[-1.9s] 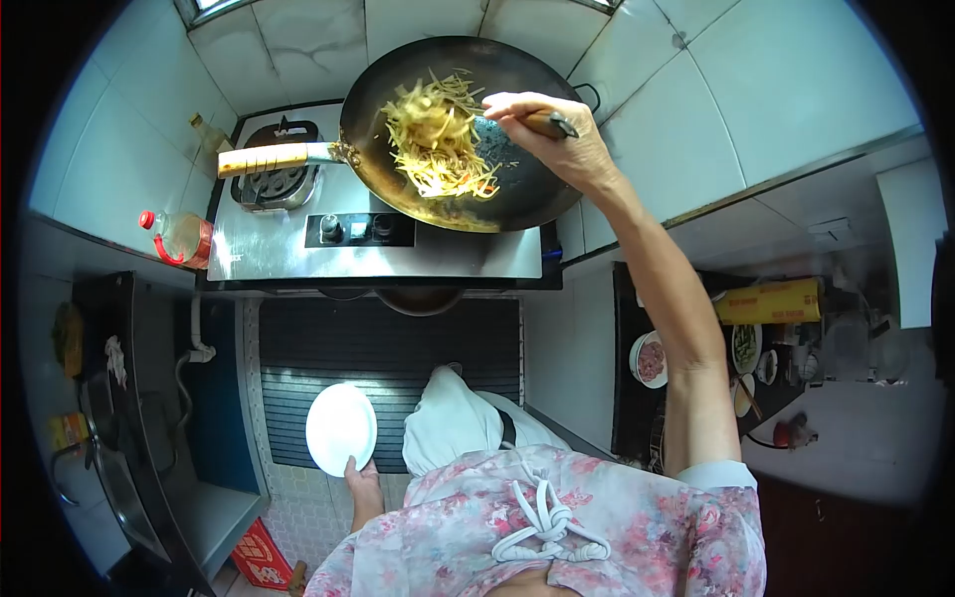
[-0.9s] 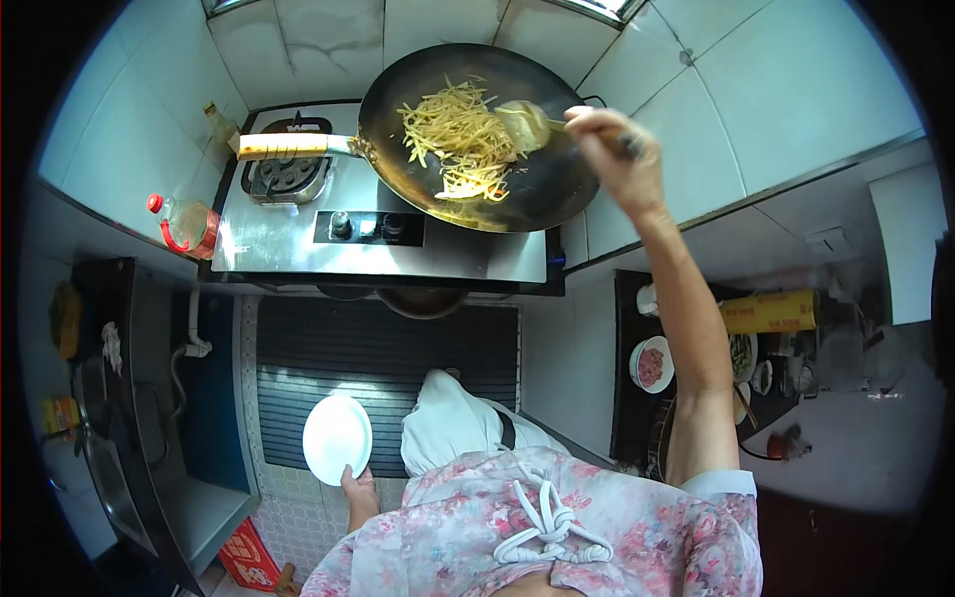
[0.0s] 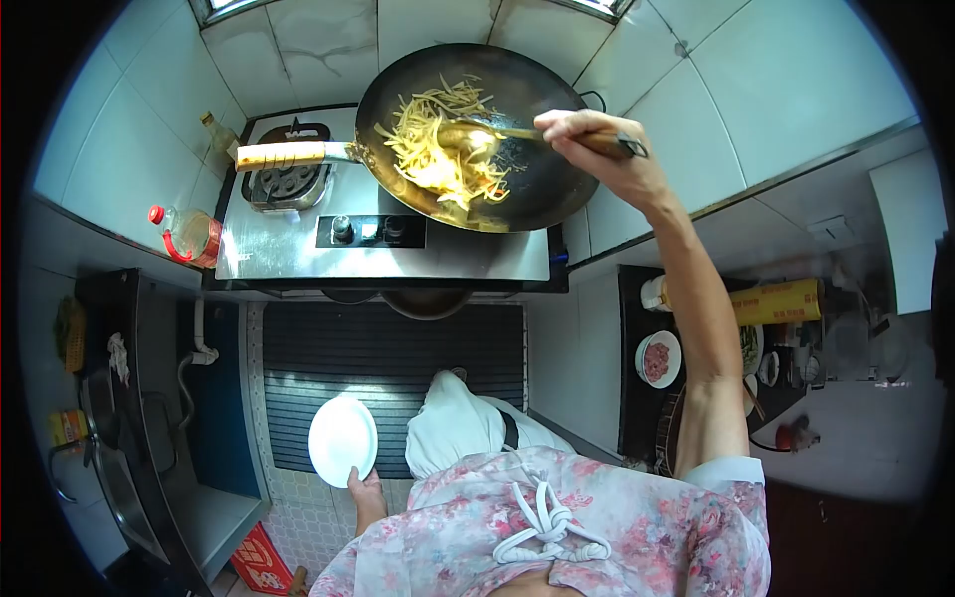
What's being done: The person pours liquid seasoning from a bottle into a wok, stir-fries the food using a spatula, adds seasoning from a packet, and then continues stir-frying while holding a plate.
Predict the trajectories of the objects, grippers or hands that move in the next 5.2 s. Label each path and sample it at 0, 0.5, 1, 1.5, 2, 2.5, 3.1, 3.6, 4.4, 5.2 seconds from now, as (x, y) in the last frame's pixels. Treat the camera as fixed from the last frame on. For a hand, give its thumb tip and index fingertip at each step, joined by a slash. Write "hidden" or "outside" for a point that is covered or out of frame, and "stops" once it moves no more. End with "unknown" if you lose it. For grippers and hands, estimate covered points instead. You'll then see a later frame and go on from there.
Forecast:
metal spatula with wooden handle: (534, 136) (493, 194) (602, 126) (502, 73) (526, 171) (583, 156) (545, 110) (580, 147) (550, 115) (512, 110)
shredded potato strips: (443, 145) (442, 138) (459, 136) (453, 138) (465, 152) (469, 158) (467, 146) (465, 145) (462, 137) (446, 137)
right hand: (561, 144)/(554, 140) (514, 245)/(506, 239) (624, 116)/(625, 109) (530, 72)/(529, 67) (567, 195)/(564, 194) (612, 112)/(611, 119) (564, 93)/(564, 88) (610, 105)/(608, 103) (561, 93)/(555, 85) (530, 110)/(522, 104)

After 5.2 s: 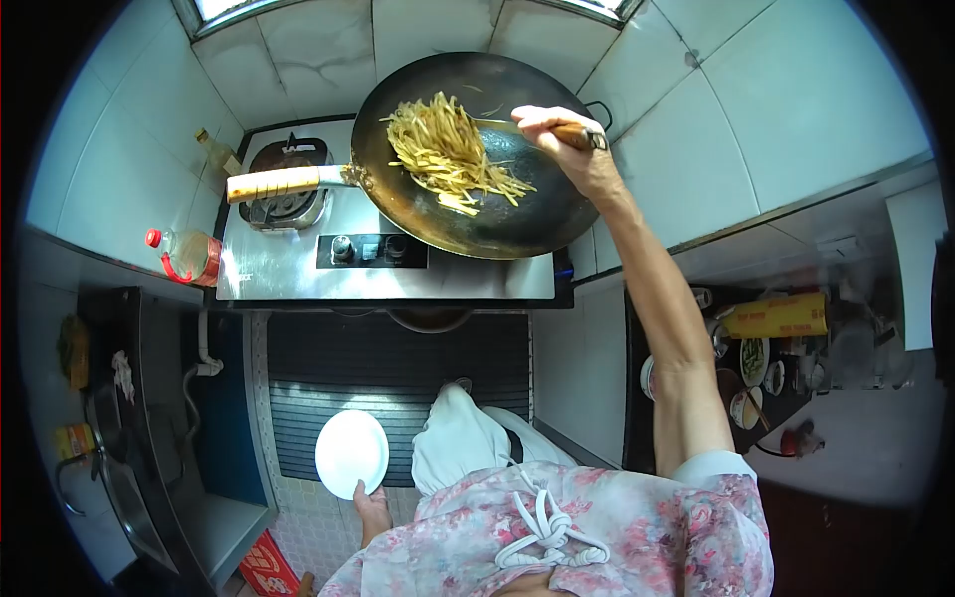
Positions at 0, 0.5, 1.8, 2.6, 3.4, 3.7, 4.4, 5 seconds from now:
metal spatula with wooden handle: (515, 127) (480, 226) (496, 233) (496, 233) (496, 233) (494, 232) (614, 166) (494, 130)
white plate: (352, 454) (356, 462) (369, 520) (306, 440) (309, 428) (313, 418) (309, 438) (305, 424)
shredded potato strips: (446, 152) (447, 174) (456, 155) (456, 155) (456, 155) (456, 155) (456, 155) (435, 155)
left hand: (359, 481)/(356, 477) (364, 486)/(362, 482) (380, 543)/(378, 541) (311, 466)/(314, 466) (310, 454)/(310, 450) (314, 446)/(314, 442) (312, 464)/(308, 458) (306, 450)/(306, 447)
right hand: (533, 133)/(525, 126) (505, 291)/(491, 285) (441, 327)/(445, 311) (378, 237)/(406, 237) (503, 365)/(506, 357) (524, 317)/(505, 284) (640, 120)/(637, 122) (487, 123)/(479, 108)

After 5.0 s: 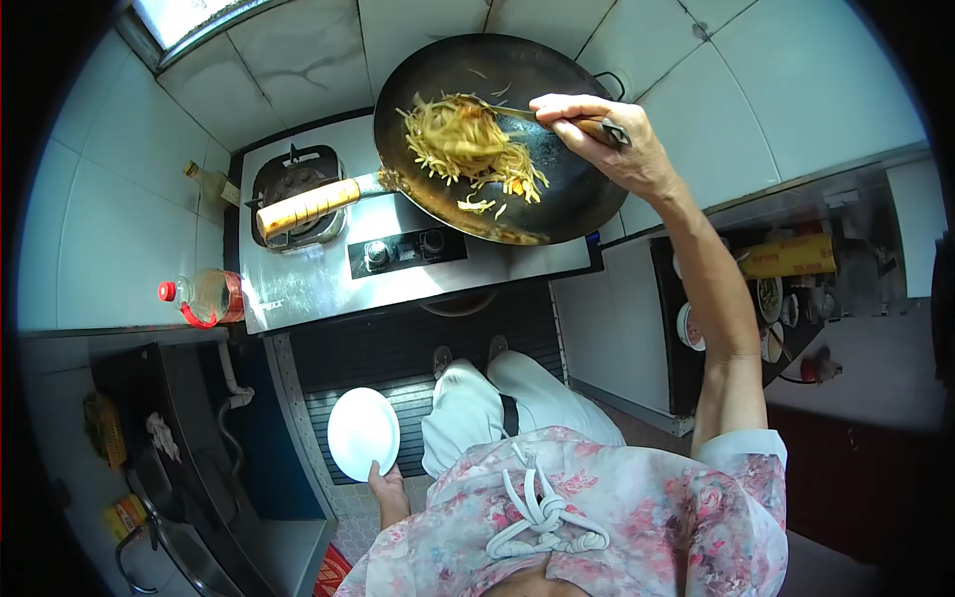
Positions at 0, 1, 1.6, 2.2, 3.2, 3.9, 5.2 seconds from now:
metal spatula with wooden handle: (530, 116) (641, 158) (558, 124) (599, 140) (536, 131) (569, 127) (515, 142)
white plate: (364, 434) (376, 442) (373, 427) (380, 445) (367, 440) (369, 438) (347, 424)
shredded potato strips: (467, 146) (497, 153) (503, 136) (504, 133) (480, 124) (482, 131) (474, 166)
left hand: (372, 460)/(369, 456) (386, 467)/(383, 461) (380, 452)/(378, 449) (390, 467)/(389, 460) (378, 467)/(376, 461) (378, 461)/(376, 457) (357, 458)/(353, 453)
right hand: (561, 124)/(550, 109) (682, 81)/(681, 103) (591, 116)/(587, 112) (630, 105)/(628, 100) (556, 140)/(549, 135) (597, 120)/(599, 113) (548, 168)/(543, 165)

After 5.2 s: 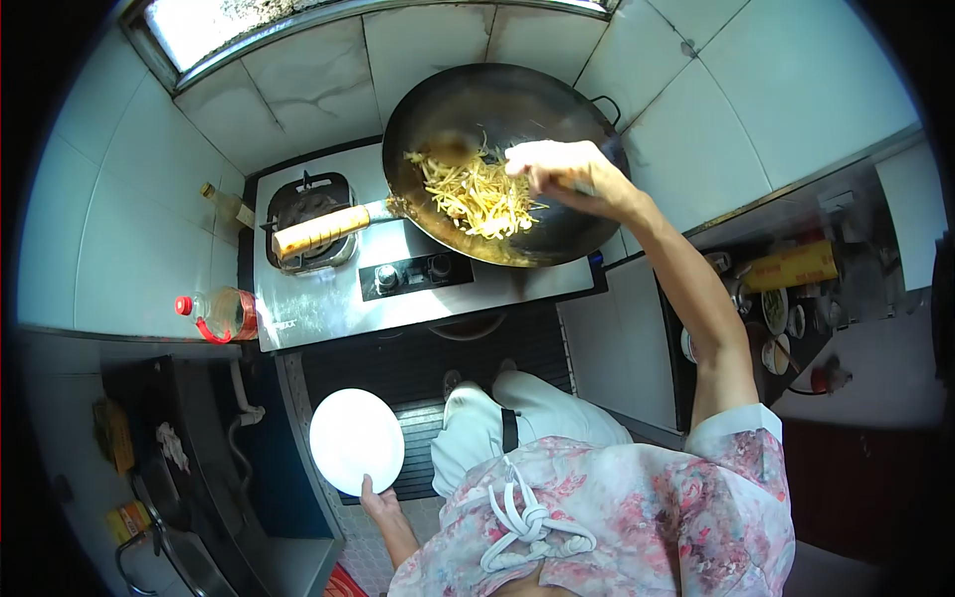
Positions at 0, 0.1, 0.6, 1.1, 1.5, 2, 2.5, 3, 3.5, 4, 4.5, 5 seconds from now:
metal spatula with wooden handle: (515, 169) (518, 191) (541, 252) (585, 169) (614, 161) (597, 164) (520, 163) (615, 148) (570, 142) (612, 130) (517, 124) (583, 176)
white plate: (357, 442) (355, 435) (360, 415) (366, 431) (364, 437) (371, 436) (367, 418) (364, 417) (370, 404) (331, 441) (324, 447) (325, 459)
shredded potato strips: (477, 193) (474, 198) (481, 193) (493, 165) (491, 164) (486, 166) (482, 159) (492, 161) (493, 162) (476, 171) (486, 173) (496, 192)
left hand: (365, 474)/(362, 470) (364, 469)/(360, 463) (366, 454)/(357, 443) (372, 466)/(364, 457) (371, 471)/(367, 465) (376, 470)/(371, 462) (369, 455)/(362, 445) (366, 458)/(360, 446) (369, 449)/(358, 436) (350, 480)/(338, 470) (345, 483)/(335, 475) (357, 488)/(346, 480)
right hand: (543, 193)/(537, 190) (562, 238)/(554, 233) (593, 323)/(588, 315) (609, 201)/(606, 200) (644, 111)/(639, 105) (637, 117)/(631, 113) (569, 146)/(571, 139) (646, 119)/(642, 113) (585, 130)/(578, 120) (629, 112)/(624, 107) (542, 146)/(531, 136) (622, 215)/(617, 214)

